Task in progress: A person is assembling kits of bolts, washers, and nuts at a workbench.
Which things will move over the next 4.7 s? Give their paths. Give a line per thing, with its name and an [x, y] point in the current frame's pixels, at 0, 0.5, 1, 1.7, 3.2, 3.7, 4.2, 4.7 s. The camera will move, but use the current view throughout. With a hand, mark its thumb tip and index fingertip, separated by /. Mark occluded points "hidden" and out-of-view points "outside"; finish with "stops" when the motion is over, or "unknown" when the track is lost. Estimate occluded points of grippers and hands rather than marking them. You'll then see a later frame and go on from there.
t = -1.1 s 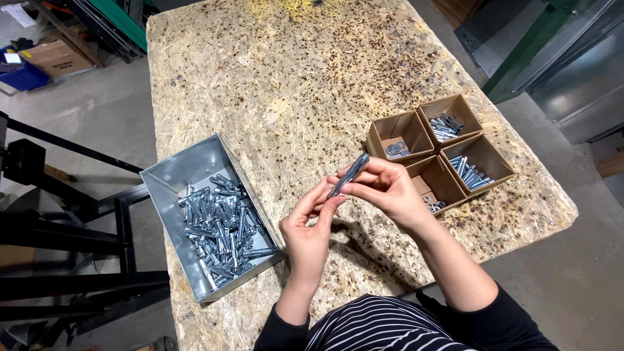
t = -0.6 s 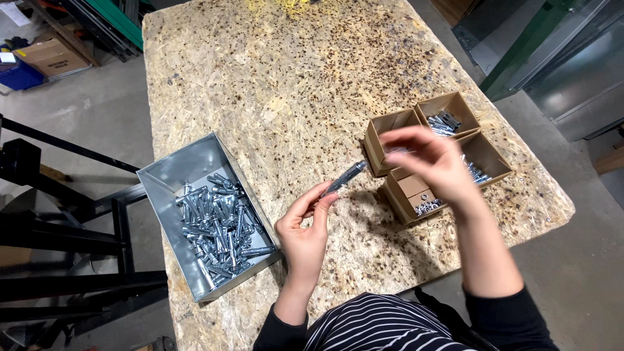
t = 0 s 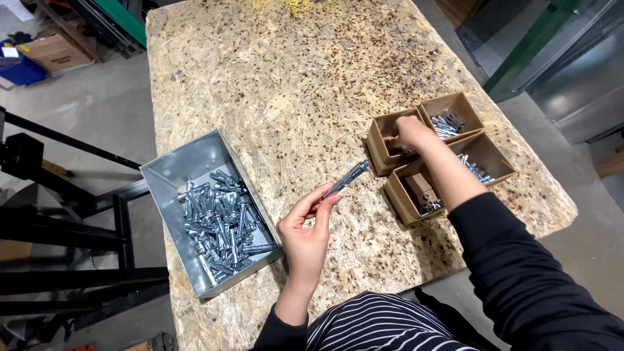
flat steel washer: hidden hidden [395, 131] [371, 163] [368, 163] stops
small steel hex nut: hidden hidden hidden hidden hidden hidden [410, 156] [371, 158]
right hand: [392, 143]/[393, 136] [398, 145]/[398, 139] [394, 142]/[400, 135] [378, 177]/[370, 153] [422, 211]/[421, 192] [411, 204]/[410, 198] [410, 171]/[405, 160] [369, 165]/[365, 148]

